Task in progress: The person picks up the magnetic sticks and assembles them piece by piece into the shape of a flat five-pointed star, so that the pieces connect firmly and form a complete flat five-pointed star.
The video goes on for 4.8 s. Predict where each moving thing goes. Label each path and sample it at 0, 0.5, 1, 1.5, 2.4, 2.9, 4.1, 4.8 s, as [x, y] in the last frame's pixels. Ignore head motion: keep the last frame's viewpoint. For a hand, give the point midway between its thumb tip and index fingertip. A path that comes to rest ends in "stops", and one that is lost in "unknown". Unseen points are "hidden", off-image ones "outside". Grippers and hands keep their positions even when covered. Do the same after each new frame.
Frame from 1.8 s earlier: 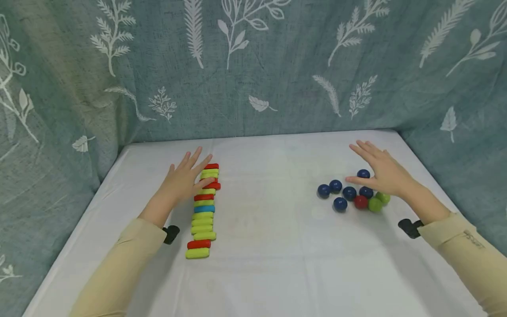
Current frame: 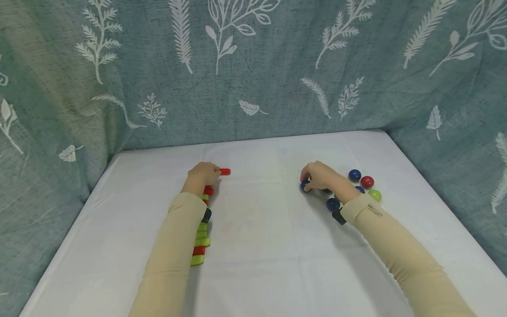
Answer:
red magnetic stick: [223, 172] [234, 180] [254, 182] [261, 183] [265, 189] [275, 192] [282, 192] [283, 191]
blue magnetic ball: [306, 185] [294, 182] [280, 180] [274, 180] stops
lime green magnetic stick: [203, 177] [203, 177] [203, 177] [203, 177] [203, 177] [203, 177] [206, 174] [245, 179]
left hand: [210, 171] [222, 180] [242, 183] [248, 184] [245, 184] [196, 172] [195, 173] [234, 178]
right hand: [292, 185] [282, 180] [270, 178] [263, 177] stops

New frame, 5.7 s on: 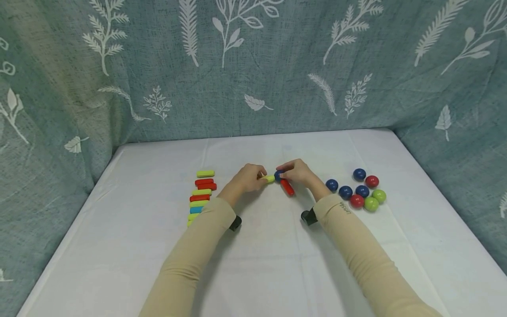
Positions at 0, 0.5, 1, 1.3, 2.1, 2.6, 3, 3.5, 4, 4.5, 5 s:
red magnetic stick: [288, 188] [285, 184] [279, 180] [277, 180] [276, 176] [276, 176] [276, 178] [276, 177] [275, 176] [267, 180] [263, 183]
blue magnetic ball: [280, 176] [272, 175] [265, 175] [263, 177] [261, 176] [261, 177] [261, 177] [261, 177] [261, 179] [258, 190] [265, 194]
lime green magnetic stick: [268, 179] [264, 182] [258, 188] [258, 190] [258, 190] [258, 191] [258, 191] [258, 190] [263, 194] [272, 201] [280, 196]
blue magnetic ball: [332, 185] [332, 185] [332, 185] [332, 185] [329, 185] [303, 180] [290, 177] [290, 176] [288, 172] [273, 170] [262, 171]
left hand: [256, 177] [256, 176] [255, 176] [254, 175] [254, 175] [254, 175] [254, 175] [254, 175] [252, 178] [251, 189] [256, 195]
right hand: [269, 172] [271, 172] [288, 168] [302, 172] [316, 183] [291, 177] [278, 174] [278, 174] [280, 172] [275, 183] [267, 193]

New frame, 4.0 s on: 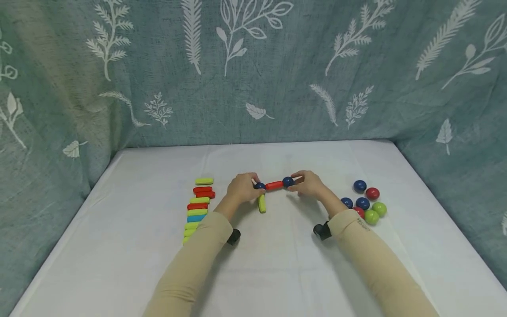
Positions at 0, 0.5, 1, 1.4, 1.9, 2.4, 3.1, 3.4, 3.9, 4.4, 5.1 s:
red magnetic stick: [274, 186] [266, 189] [263, 192] [260, 193] [260, 197] [262, 200] stops
blue magnetic ball: [260, 188] [257, 200] [264, 204] [263, 207] [264, 211] [264, 215] [264, 215] [264, 215] [265, 215] [266, 218] [262, 217]
lime green magnetic stick: [262, 203] [270, 211] [279, 206] [278, 205] [280, 208] [279, 214] stops
blue magnetic ball: [288, 182] [273, 180] [261, 180] [257, 182] [256, 185] stops
lime green magnetic stick: [204, 180] [204, 180] [204, 180] [204, 180] [204, 180] [207, 180] [257, 170] [268, 174] [268, 177] stops
left hand: [252, 187] [250, 198] [255, 205] [250, 205] [199, 179] [195, 180] [245, 172] [256, 175] [256, 180] stops
right hand: [279, 181] [274, 192] [266, 203] [268, 204] [269, 207] [270, 211] [271, 210] [270, 210] [271, 210] [274, 214] [320, 178]

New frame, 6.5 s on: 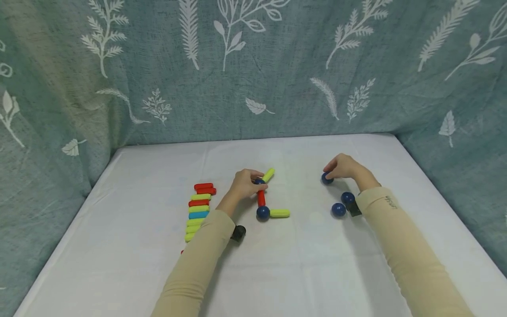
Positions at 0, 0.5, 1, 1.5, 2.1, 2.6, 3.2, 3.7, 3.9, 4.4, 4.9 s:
red magnetic stick: [261, 199] [260, 198] [261, 199] [262, 199] [266, 209] [272, 211] [278, 207] stops
blue magnetic ball: [263, 213] [261, 213] [262, 214] [266, 213] [277, 220] [287, 215] [293, 206] stops
lime green magnetic stick: [280, 213] [278, 214] [279, 215] [282, 212] hidden hidden [295, 192] stops
blue magnetic ball: [259, 183] [260, 183] [260, 184] [260, 184] [256, 196] [255, 205] [262, 206] stops
lime green magnetic stick: [269, 175] [270, 176] [271, 178] [271, 178] [260, 185] [254, 192] stops
blue magnetic ball: [327, 178] [292, 173] [281, 170] [281, 170] [262, 174] [249, 180] [247, 183] stops
red magnetic stick: [204, 186] [204, 186] [204, 186] [204, 186] [204, 186] [204, 186] [204, 186] [204, 186] [204, 186] [204, 186] [211, 175]
left hand: [256, 180] [257, 181] [257, 181] [256, 181] [250, 194] [248, 202] [254, 203] [233, 189] [206, 178] [193, 184] [201, 177]
right hand: [313, 174] [281, 169] [269, 166] [271, 169] [268, 214] [275, 213] [282, 202] stops

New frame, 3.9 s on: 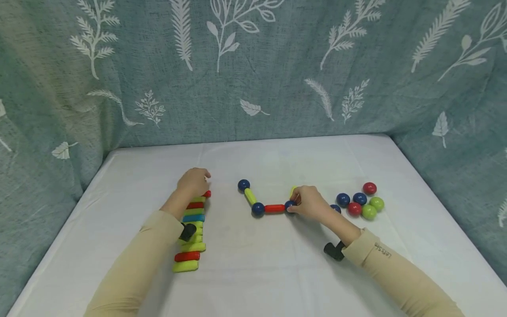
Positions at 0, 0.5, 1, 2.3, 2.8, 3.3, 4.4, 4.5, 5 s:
red magnetic stick: [199, 188] [199, 188] [207, 178] [253, 174] [254, 174] stops
blue magnetic ball: [335, 210] [335, 210] [335, 210] [335, 210] [335, 210] [334, 217] [271, 168] [268, 166] [267, 169]
left hand: [201, 181] [188, 186] [196, 180] [241, 178] stops
right hand: [279, 205] [278, 206] [278, 207] [278, 206] [304, 203] [316, 216] [260, 166] [257, 165] [260, 168]

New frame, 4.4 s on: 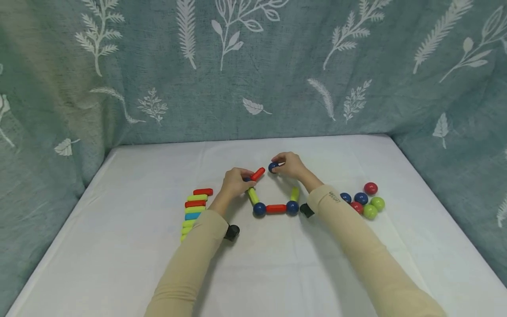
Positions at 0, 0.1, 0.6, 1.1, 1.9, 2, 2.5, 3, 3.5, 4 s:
red magnetic stick: [276, 209] [276, 209] [275, 210] [274, 210] [284, 206] [286, 205] [294, 199] stops
blue magnetic ball: [292, 208] [292, 208] [291, 208] [291, 209] [297, 200] [298, 196] [297, 187] [297, 186] [295, 185] [294, 184]
lime green magnetic stick: [295, 194] [295, 194] [294, 194] [294, 191] [294, 186] [294, 182] [287, 180] [286, 179] stops
blue magnetic ball: [259, 210] [258, 209] [258, 210] [258, 211] [268, 213] [273, 213] [290, 214] stops
lime green magnetic stick: [253, 196] [253, 196] [253, 196] [253, 197] [257, 201] [260, 204] [273, 211] stops
blue magnetic ball: [246, 181] [246, 181] [247, 181] [247, 182] [247, 188] [248, 192] [258, 208] stops
red magnetic stick: [258, 174] [258, 174] [259, 176] [259, 176] [254, 179] [253, 182] [255, 192] [254, 195] stops
blue magnetic ball: [273, 167] [270, 165] [269, 168] [269, 168] [259, 170] [257, 171] [252, 182] [251, 182] stops
red magnetic stick: [203, 192] [203, 192] [203, 192] [203, 192] [203, 192] [203, 192] [203, 192] [203, 192] [206, 189] [237, 167]
left hand: [245, 177] [245, 178] [246, 179] [246, 178] [244, 188] [244, 191] [250, 205] [194, 186] [194, 189] [224, 170]
right hand: [262, 166] [259, 164] [262, 167] [272, 195] [285, 197] [287, 194] [286, 184] stops

